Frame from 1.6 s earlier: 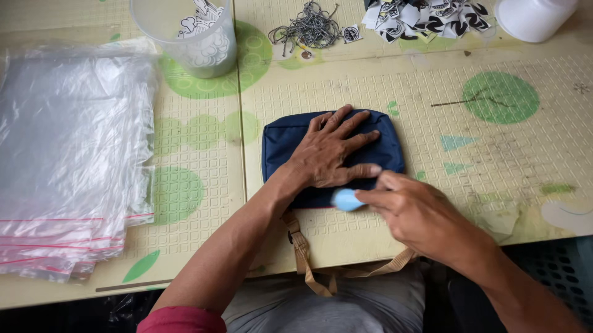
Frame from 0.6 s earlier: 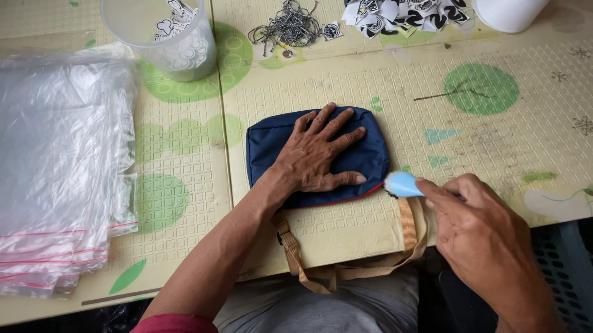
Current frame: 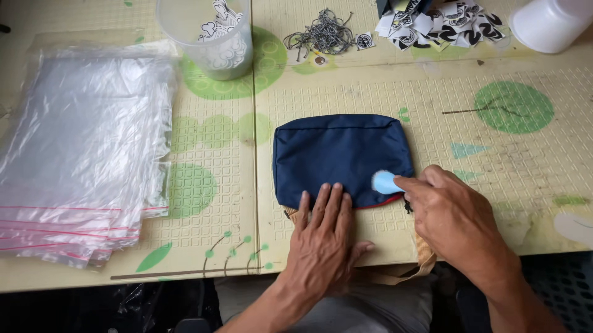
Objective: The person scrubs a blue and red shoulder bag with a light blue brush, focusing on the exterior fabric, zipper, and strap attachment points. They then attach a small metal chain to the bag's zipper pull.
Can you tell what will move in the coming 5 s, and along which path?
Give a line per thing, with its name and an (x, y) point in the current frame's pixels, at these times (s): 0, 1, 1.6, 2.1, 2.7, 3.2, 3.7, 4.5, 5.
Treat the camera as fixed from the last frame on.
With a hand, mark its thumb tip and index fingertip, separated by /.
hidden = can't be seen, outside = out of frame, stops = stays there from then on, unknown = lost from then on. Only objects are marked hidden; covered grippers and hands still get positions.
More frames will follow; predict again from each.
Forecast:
navy and red shoulder bag with tan strap: (343, 161) (340, 167) (344, 163) (344, 163) (344, 156) (343, 155) (343, 148) stops
light blue brush: (391, 183) (308, 119) (307, 140) (307, 141) (308, 165) (294, 185) (290, 195) (286, 232) (296, 226)
left hand: (373, 242)/(347, 197) (340, 238)/(319, 203) (285, 220)/(272, 200) (279, 205)/(293, 192) (299, 179)/(290, 182) (283, 166)/(278, 179) (297, 158)/(271, 176) (298, 166)/(300, 180) (298, 163)/(293, 185)
right hand: (410, 195)/(396, 181) (322, 130)/(309, 114) (312, 153)/(312, 134) (312, 152)/(313, 134) (329, 177)/(315, 158) (309, 206)/(299, 182) (309, 211)/(295, 189) (307, 241)/(286, 223) (319, 239)/(298, 218)

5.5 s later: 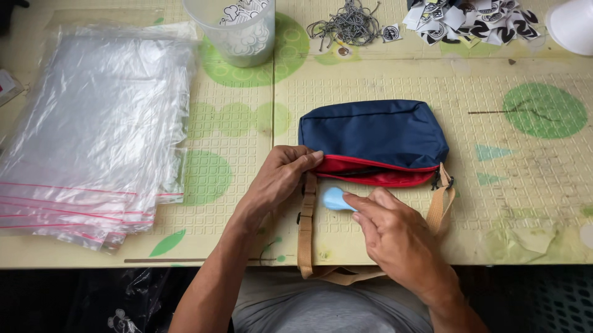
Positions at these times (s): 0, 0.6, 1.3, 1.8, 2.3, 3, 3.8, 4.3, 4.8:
navy and red shoulder bag with tan strap: (373, 143) (374, 145) (362, 146) (357, 143) (357, 142) (357, 139) (356, 140) (359, 144) (362, 142)
light blue brush: (341, 201) (365, 186) (457, 187) (446, 178) (453, 180) (441, 182) (457, 254) (447, 177) (434, 177)
left hand: (322, 152)/(301, 173) (331, 169)/(330, 175) (357, 163)/(342, 160) (429, 193)/(425, 179) (416, 185)/(428, 177) (418, 168)/(441, 176) (410, 170)/(428, 180) (458, 210)/(415, 193) (408, 187)/(407, 185)
right hand: (357, 217)/(343, 190) (389, 203)/(374, 179) (435, 206)/(465, 193) (446, 193)/(447, 195) (447, 192)/(456, 192) (455, 184)/(451, 181) (474, 256)/(458, 247) (465, 191)/(457, 177) (460, 189)/(446, 176)

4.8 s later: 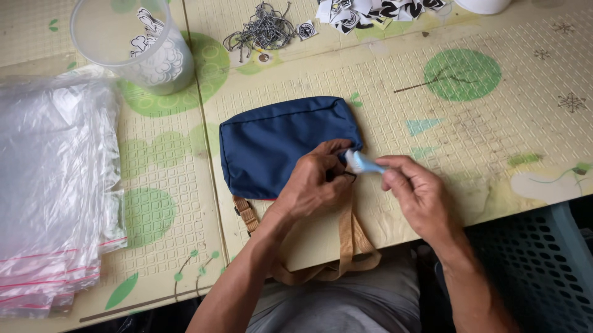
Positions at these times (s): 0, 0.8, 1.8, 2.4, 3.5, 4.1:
navy and red shoulder bag with tan strap: (291, 147) (289, 147) (280, 151) (283, 152) (307, 144) (303, 144)
light blue brush: (365, 165) (357, 184) (321, 168) (306, 166) (304, 171) (310, 162)
left hand: (344, 180)/(344, 178) (348, 162)/(340, 178) (283, 171)/(263, 164) (245, 200)/(230, 202) (307, 184)/(290, 169) (301, 187)/(292, 176)
right hand: (390, 171)/(377, 162) (374, 194)/(362, 183) (322, 192)/(336, 169) (308, 191)/(318, 169) (316, 171)/(306, 165) (322, 170)/(312, 150)

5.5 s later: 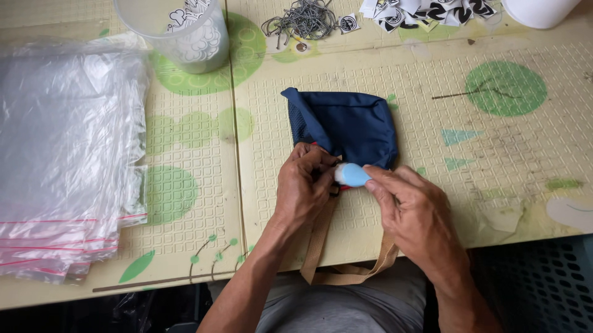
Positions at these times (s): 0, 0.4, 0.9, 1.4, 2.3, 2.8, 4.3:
light blue brush: (356, 176) (367, 170) (352, 169) (338, 208) (324, 234) (344, 165) (355, 186)
left hand: (334, 169)/(334, 162) (340, 166)/(339, 158) (338, 152)/(337, 168) (335, 149)/(334, 164) (339, 145)/(329, 168) (342, 189)/(322, 162) (333, 182)/(337, 176)
right hand: (367, 180)/(356, 167) (374, 180)/(374, 163) (362, 181)/(354, 170) (349, 207)/(336, 199) (338, 239)/(324, 219) (353, 170)/(344, 158) (370, 187)/(358, 182)

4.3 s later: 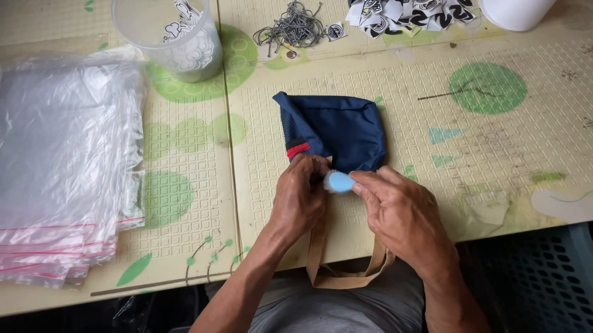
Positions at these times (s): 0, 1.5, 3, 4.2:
light blue brush: (343, 183) (351, 191) (353, 179) (358, 169)
left hand: (324, 181)/(327, 175) (323, 184)/(328, 174) (325, 171)/(327, 169) (331, 180)/(330, 163)
right hand: (357, 183)/(346, 179) (364, 203)/(359, 185) (358, 187)/(360, 171) (365, 180)/(367, 163)

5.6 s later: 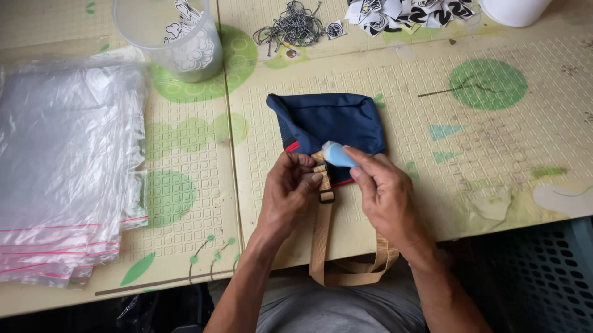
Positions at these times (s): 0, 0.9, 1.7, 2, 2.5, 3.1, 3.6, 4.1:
navy and red shoulder bag with tan strap: (331, 137) (326, 139) (314, 139) (314, 139) (314, 137) (317, 137) stops
light blue brush: (341, 156) (321, 313) (342, 145) (279, 118) (362, 105) (384, 117) (301, 180) (422, 158)
left hand: (319, 173)/(313, 164) (289, 181)/(285, 171) (258, 119)/(249, 108) (256, 120)/(248, 107) (253, 124)/(249, 108) (256, 126)/(251, 100) (256, 125)/(257, 104) (256, 125)/(258, 102)
right hand: (355, 167)/(340, 147) (336, 302)/(313, 302) (350, 155)/(341, 144) (288, 125)/(277, 114) (370, 115)/(364, 102) (394, 124)/(398, 121) (310, 180)/(302, 179) (431, 173)/(428, 152)

